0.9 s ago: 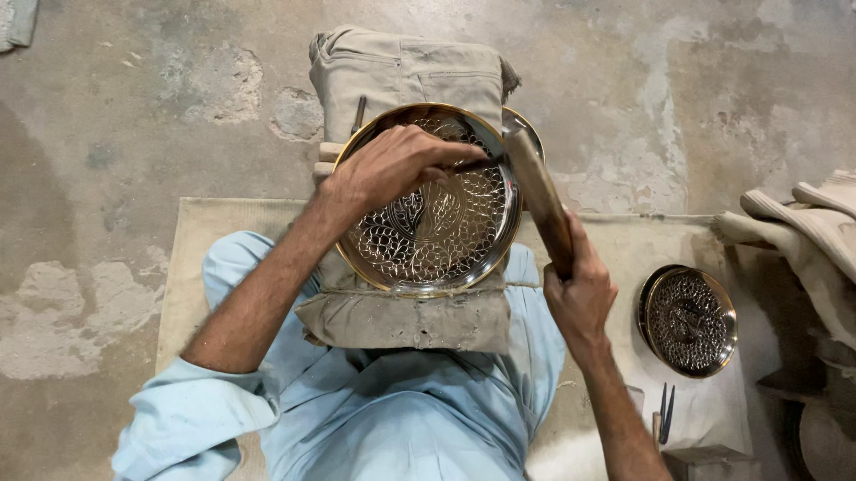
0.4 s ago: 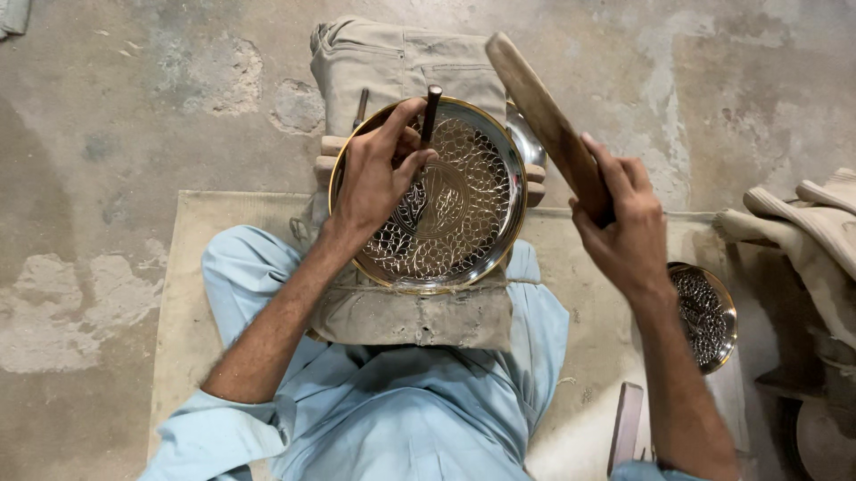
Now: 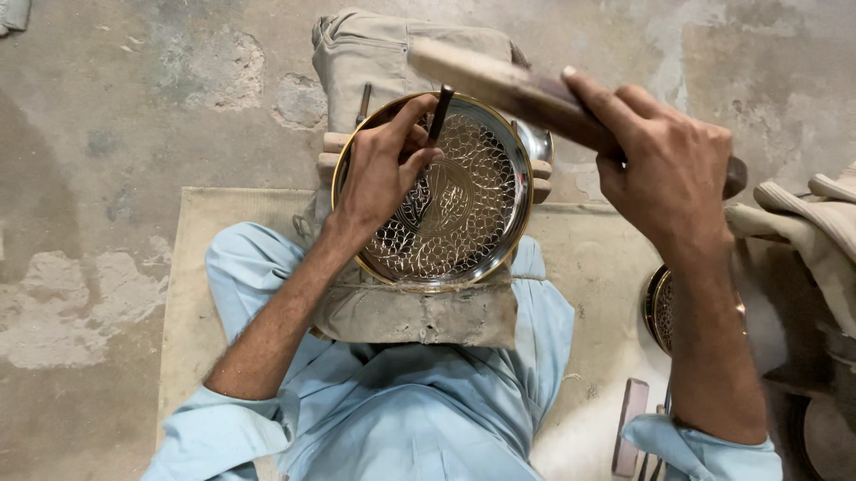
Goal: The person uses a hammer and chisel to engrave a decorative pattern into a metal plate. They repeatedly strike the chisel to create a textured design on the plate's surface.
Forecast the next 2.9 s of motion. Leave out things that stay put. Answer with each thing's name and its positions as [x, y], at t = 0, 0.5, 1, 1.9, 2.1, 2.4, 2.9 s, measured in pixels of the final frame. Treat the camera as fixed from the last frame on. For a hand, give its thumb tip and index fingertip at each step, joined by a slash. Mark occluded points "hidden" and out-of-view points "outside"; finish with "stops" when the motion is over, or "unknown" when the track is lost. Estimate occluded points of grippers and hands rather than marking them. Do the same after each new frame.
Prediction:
wooden striking stick: [568, 114] [554, 131] [579, 177] [575, 200] [571, 199] [602, 215] [560, 221]
dark metal chisel: [436, 123] [465, 134] [476, 151] [474, 162] stops
left hand: [437, 149]/[438, 101] [446, 155]/[468, 110] [448, 167]/[487, 130] [450, 174]/[493, 147] stops
right hand: [606, 149]/[592, 74] [602, 192]/[606, 128] [575, 231]/[603, 188] [553, 247]/[573, 221] [555, 248]/[572, 223] stops

